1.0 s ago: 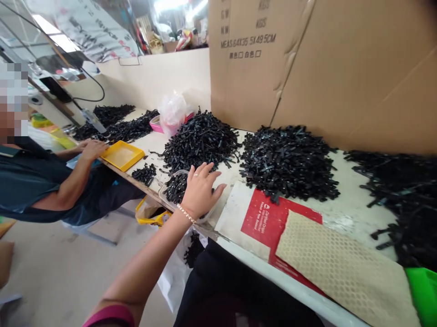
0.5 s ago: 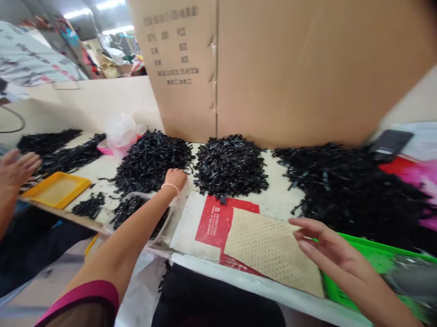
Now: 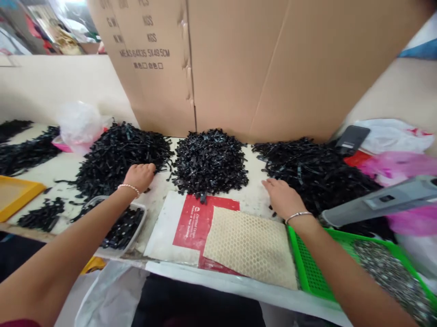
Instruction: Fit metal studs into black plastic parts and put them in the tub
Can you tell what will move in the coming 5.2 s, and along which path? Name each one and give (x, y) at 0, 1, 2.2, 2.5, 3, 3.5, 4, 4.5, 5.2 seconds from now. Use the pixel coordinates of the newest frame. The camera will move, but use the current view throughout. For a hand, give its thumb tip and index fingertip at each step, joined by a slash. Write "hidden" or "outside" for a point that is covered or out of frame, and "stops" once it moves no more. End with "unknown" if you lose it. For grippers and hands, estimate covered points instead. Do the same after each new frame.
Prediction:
black plastic clip arm: hidden (202, 257) (210, 245) (214, 248) (216, 250) (214, 248) (213, 244) stops
curved black plastic strip: hidden (244, 261) (221, 252) (222, 258) (221, 261) (220, 260) (217, 256) stops
left hand: (154, 173)/(154, 173) (205, 257)/(209, 251) (213, 246)/(216, 250) (214, 251)/(215, 257) (215, 255)/(217, 258) (216, 252)/(219, 255) (213, 248)/(216, 251) (213, 249)/(216, 252) (217, 250)/(219, 256)
right hand: (276, 191)/(264, 184) (244, 208)/(241, 199) (222, 258)/(217, 243) (224, 260)/(220, 258) (227, 265)/(219, 260) (225, 264)/(216, 254) (223, 262)/(215, 251) (223, 260)/(215, 251) (223, 266)/(214, 254)

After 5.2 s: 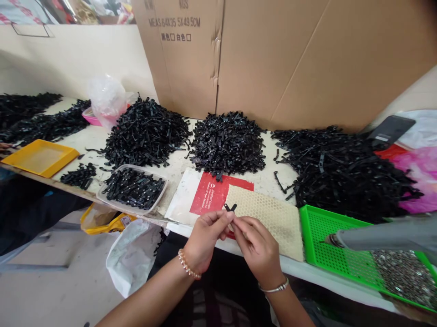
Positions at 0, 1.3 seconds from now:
black plastic clip arm: (231, 211) (202, 218)
curved black plastic strip: (234, 217) (202, 226)
left hand: (235, 214)/(235, 221) (201, 213)/(205, 224)
right hand: (238, 230)/(230, 218) (217, 175)/(208, 174)

